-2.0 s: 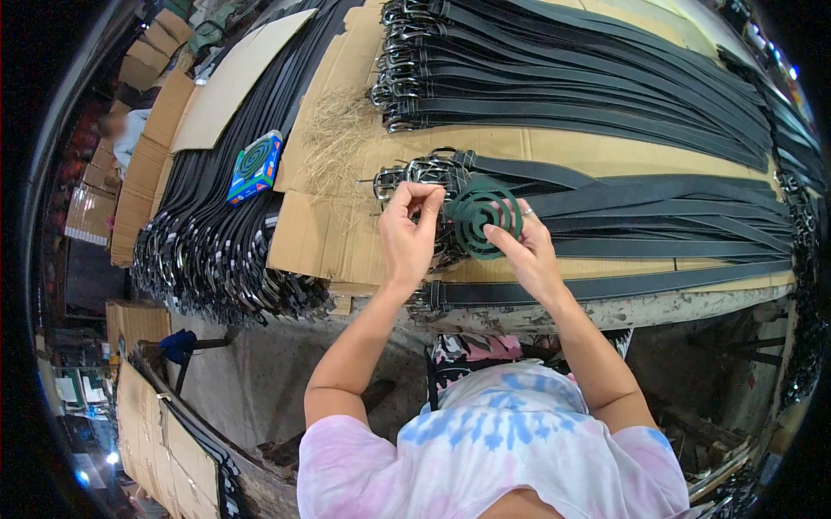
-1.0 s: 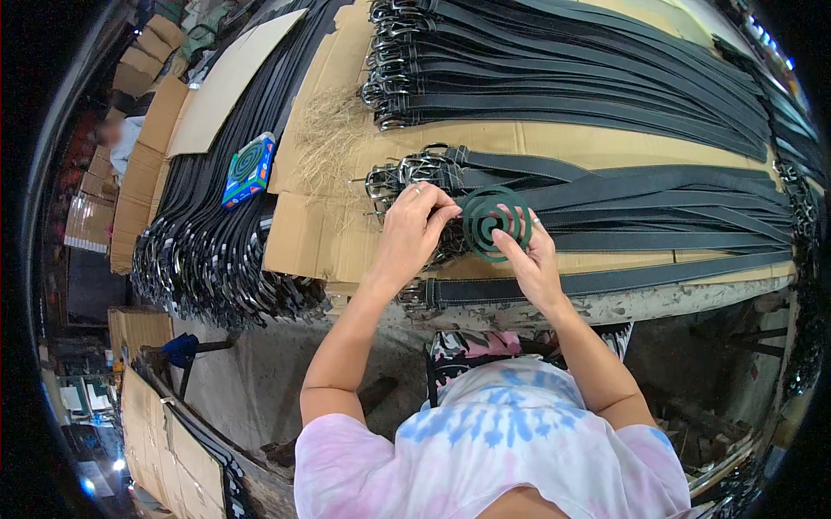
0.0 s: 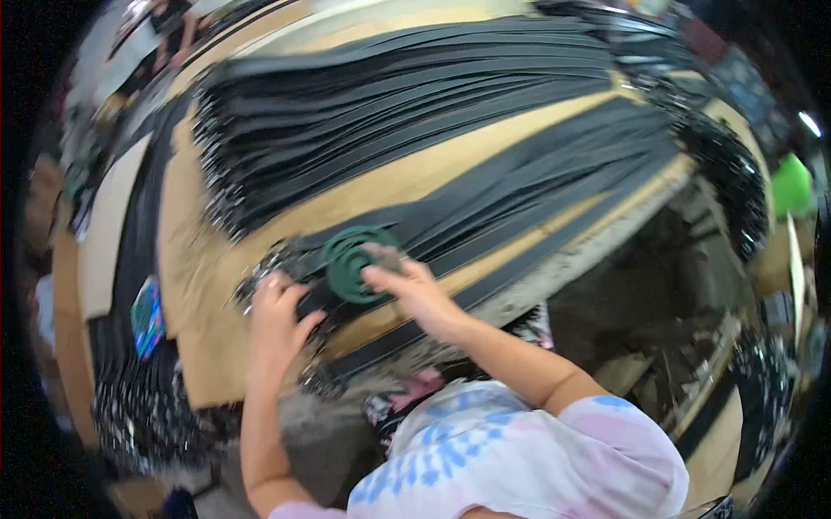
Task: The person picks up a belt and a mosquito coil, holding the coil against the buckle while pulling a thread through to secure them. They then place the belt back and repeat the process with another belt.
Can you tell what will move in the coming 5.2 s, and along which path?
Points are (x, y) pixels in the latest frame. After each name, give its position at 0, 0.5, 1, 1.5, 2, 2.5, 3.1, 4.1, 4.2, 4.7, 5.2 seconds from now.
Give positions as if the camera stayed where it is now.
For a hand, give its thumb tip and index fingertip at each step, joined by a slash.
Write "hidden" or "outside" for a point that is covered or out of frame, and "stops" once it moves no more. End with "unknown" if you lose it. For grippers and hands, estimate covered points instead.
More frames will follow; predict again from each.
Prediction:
green spiral mosquito coil: (358, 263) (613, 94) (635, 170) (643, 221) (635, 245) (633, 234) (351, 289) (335, 302) (335, 303) (334, 305) (355, 275)
black belt with metal buckle: (478, 182) (446, 206) (485, 236) (517, 263) (481, 280) stops
left hand: (315, 316)/(304, 292) (257, 353)/(250, 336) unknown
right hand: (368, 271)/(362, 254) (606, 105)/(599, 85) unknown

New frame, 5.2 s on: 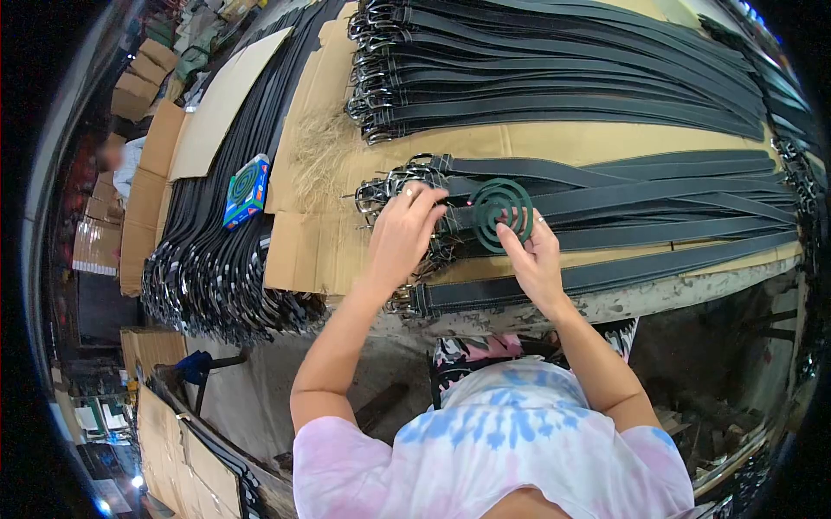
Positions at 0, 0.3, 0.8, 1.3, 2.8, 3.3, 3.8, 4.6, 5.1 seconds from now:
green spiral mosquito coil: (501, 215) (496, 215) (487, 215) (496, 213) (492, 235) (489, 236) (466, 219) (477, 223) (504, 208)
left hand: (444, 213)/(439, 205) (453, 207)/(448, 203) (451, 206)/(445, 204) (443, 204)/(441, 197) (450, 230)/(449, 223) (448, 227)/(450, 222) (429, 220)/(426, 214) (423, 221)/(425, 213) (417, 229)/(411, 222)
right hand: (504, 227)/(501, 217) (498, 226)/(496, 218) (488, 227)/(489, 218) (498, 225)/(495, 216) (494, 247)/(492, 236) (491, 249)/(490, 238) (472, 234)/(470, 223) (479, 236)/(477, 223) (506, 219)/(500, 208)

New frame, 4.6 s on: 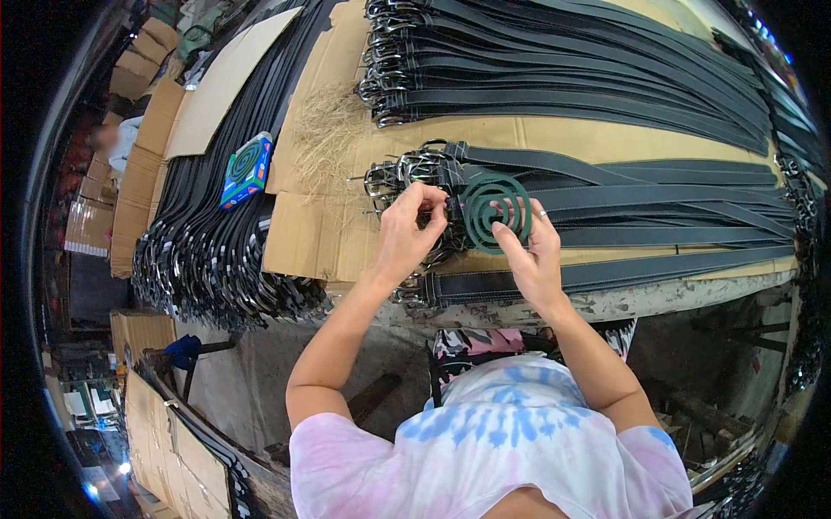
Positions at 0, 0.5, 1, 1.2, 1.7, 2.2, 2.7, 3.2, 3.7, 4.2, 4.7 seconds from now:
green spiral mosquito coil: (496, 213) (525, 199) (503, 146) (504, 148) (500, 154) (491, 162) (488, 163) (490, 162) (471, 165) (476, 174) (481, 176)
black belt with metal buckle: (604, 196) (607, 194) (614, 163) stops
left hand: (438, 207)/(440, 200) (432, 215)/(426, 208) (418, 154)/(419, 151) (435, 162)/(429, 151) (453, 159)/(446, 158) (448, 153)/(437, 156) (444, 159)/(438, 160) (444, 158)/(437, 160) (435, 156)/(429, 159) (431, 163)/(425, 166) (409, 156)/(404, 157)
right hand: (498, 226)/(496, 213) (527, 211)/(521, 199) (508, 153)/(499, 149) (509, 157)/(500, 152) (505, 161)/(498, 156) (494, 170)/(490, 170) (491, 171)/(488, 171) (491, 170)/(488, 172) (473, 172)/(472, 173) (479, 184)/(477, 177) (484, 187)/(482, 179)

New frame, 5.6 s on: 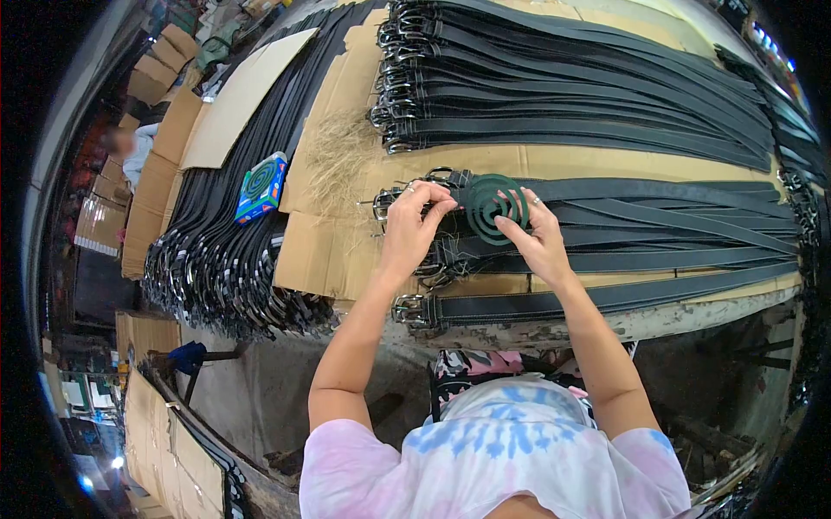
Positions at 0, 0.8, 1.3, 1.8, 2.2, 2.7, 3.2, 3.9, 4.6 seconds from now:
green spiral mosquito coil: (496, 209) (534, 192) (788, 187) (776, 210) (766, 224) (635, 203) (555, 213) (499, 221) (471, 230)
black belt with metal buckle: (606, 189) (668, 197) (597, 225) (612, 295) (612, 304) (591, 306) stops
black belt with metal buckle: (617, 209) (617, 209) (617, 209) (617, 209) (617, 209) (611, 209) (607, 235) (583, 235) (583, 235)
left hand: (451, 204)/(445, 201) (452, 218)/(457, 187) (388, 278)/(391, 232) (436, 322)/(442, 282) (454, 317)/(451, 275) (466, 182)/(461, 167) (440, 228)/(432, 226) (424, 213)/(438, 210) (429, 229)/(429, 222)
right hand: (498, 220)/(506, 219) (545, 203)/(536, 189) (799, 195)/(792, 187) unknown

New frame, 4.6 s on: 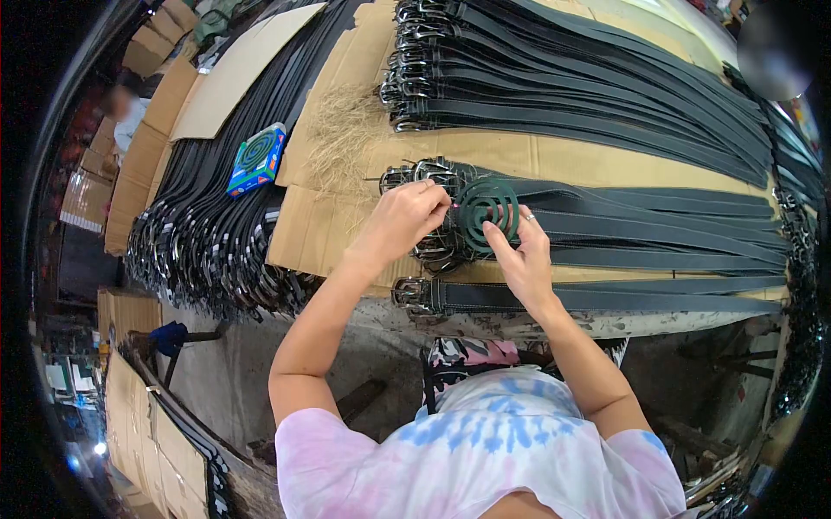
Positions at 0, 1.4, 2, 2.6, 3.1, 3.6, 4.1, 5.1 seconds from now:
green spiral mosquito coil: (488, 214) (469, 229) (477, 233) (493, 237) (489, 237) (485, 238) (485, 239) (459, 214)
left hand: (442, 210)/(444, 203) (429, 219)/(424, 216) (418, 205)/(416, 200) (437, 228)/(444, 218) (438, 227)/(440, 220) (439, 227)/(438, 220) (439, 227)/(441, 218) (423, 207)/(422, 201)
right hand: (490, 226)/(488, 216) (472, 246)/(471, 232) (480, 243)/(479, 229) (494, 250)/(494, 236) unknown

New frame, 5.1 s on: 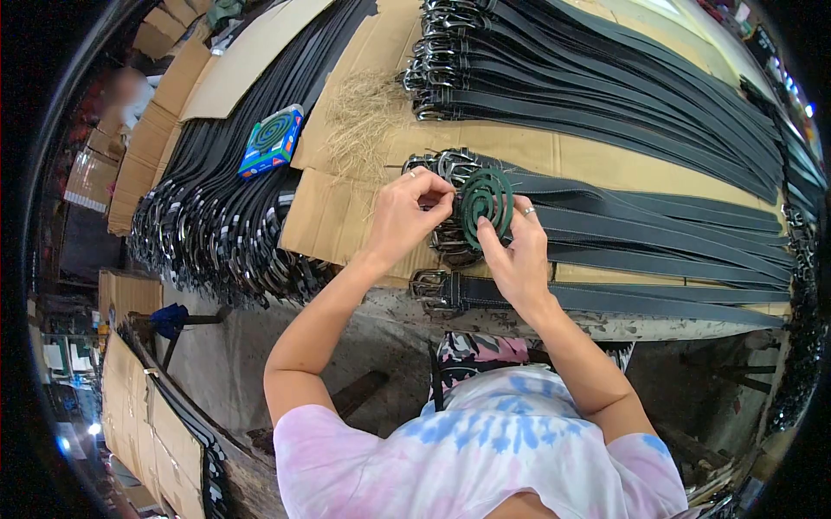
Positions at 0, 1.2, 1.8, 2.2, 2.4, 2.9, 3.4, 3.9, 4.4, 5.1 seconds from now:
green spiral mosquito coil: (487, 208) (539, 195) (510, 206) (505, 210) (504, 212) (488, 221) (491, 222) (515, 218) (506, 225) (493, 204)
left hand: (449, 197)/(447, 192) (448, 191)/(443, 196) (465, 196)/(457, 191) (464, 197)/(454, 197) (460, 196)/(452, 197) (445, 204)/(436, 204) (437, 194)/(433, 191) (461, 221)/(459, 212) (460, 215)/(454, 211) (441, 204)/(435, 198)
right hand: (486, 222)/(486, 206) (539, 213)/(536, 199) (514, 216)/(509, 209) (508, 220)/(504, 212) (507, 221)/(504, 211) (493, 235)/(491, 222) (495, 235)/(493, 223) (519, 229)/(514, 217) (509, 238)/(506, 223) (497, 214)/(492, 205)

